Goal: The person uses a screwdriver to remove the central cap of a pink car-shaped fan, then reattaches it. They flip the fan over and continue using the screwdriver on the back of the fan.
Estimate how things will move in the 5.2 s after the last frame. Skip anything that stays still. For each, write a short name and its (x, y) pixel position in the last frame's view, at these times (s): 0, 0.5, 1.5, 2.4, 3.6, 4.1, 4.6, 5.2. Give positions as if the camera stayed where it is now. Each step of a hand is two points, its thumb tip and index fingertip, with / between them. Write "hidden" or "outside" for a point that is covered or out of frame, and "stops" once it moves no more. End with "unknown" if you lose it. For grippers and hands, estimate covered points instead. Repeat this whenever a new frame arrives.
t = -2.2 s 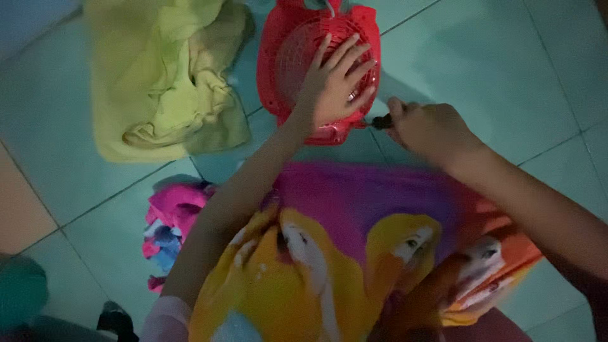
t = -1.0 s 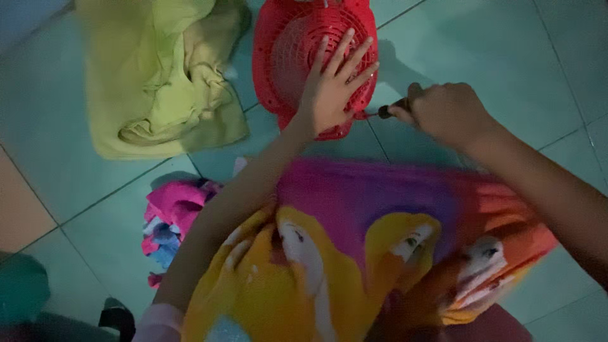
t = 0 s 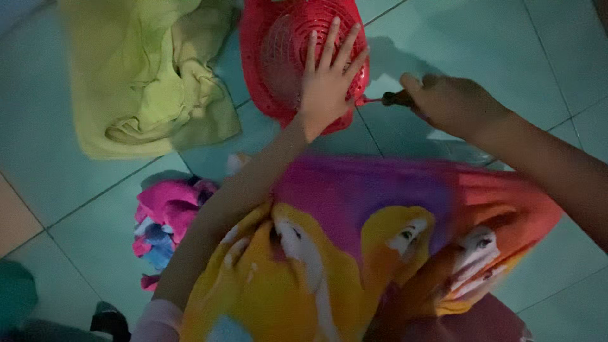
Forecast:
black-handled screwdriver: (396, 98) (396, 96) (377, 97) (385, 98) (391, 98) (393, 101) (388, 100) (383, 113)
right hand: (412, 110)/(419, 93) (411, 107)/(419, 80) (377, 92)/(399, 83) (386, 99)/(419, 109) (422, 99)/(413, 88) (399, 104)/(422, 115) (406, 113)/(409, 95) (394, 123)/(403, 106)

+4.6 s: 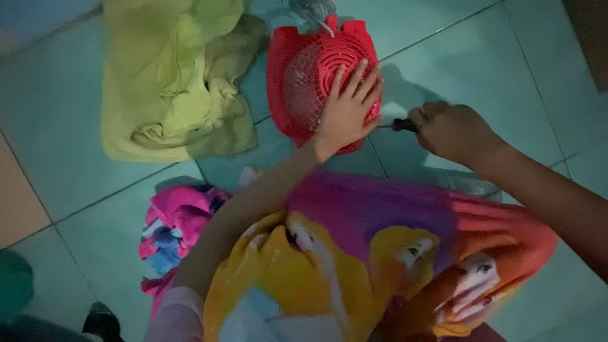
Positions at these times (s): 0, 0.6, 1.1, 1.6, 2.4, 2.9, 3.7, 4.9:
black-handled screwdriver: (403, 124) (397, 136) (402, 134) (408, 135) (409, 139) (403, 128) (409, 137) (398, 135)
pink car-shaped fan: (324, 85) (332, 87) (327, 88) (325, 97) stops
right hand: (418, 138)/(423, 121) (407, 146)/(416, 131) (415, 149)/(421, 131) (420, 149)/(428, 135) (412, 141)/(439, 148) (409, 125)/(423, 126) (422, 133)/(426, 135) (427, 140)/(415, 127)

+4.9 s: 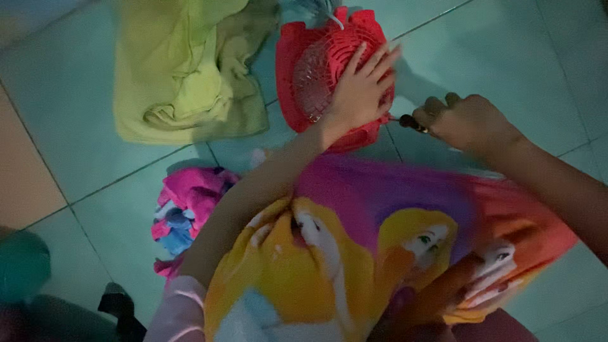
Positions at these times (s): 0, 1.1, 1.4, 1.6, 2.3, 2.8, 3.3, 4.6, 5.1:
left hand: (392, 99)/(397, 67) (396, 104)/(420, 68) (388, 109)/(393, 80) (387, 108)/(393, 79) (387, 108)/(390, 82) (387, 107)/(393, 78) (386, 119)/(394, 92) (387, 118)/(406, 85) (385, 111)/(390, 85)
right hand: (442, 127)/(430, 113) (426, 121)/(433, 109) (425, 127)/(448, 106) (439, 119)/(447, 103) (432, 131)/(435, 105) (409, 106)/(430, 107) (415, 120)/(411, 106) (439, 125)/(432, 99) (425, 113)/(443, 98)

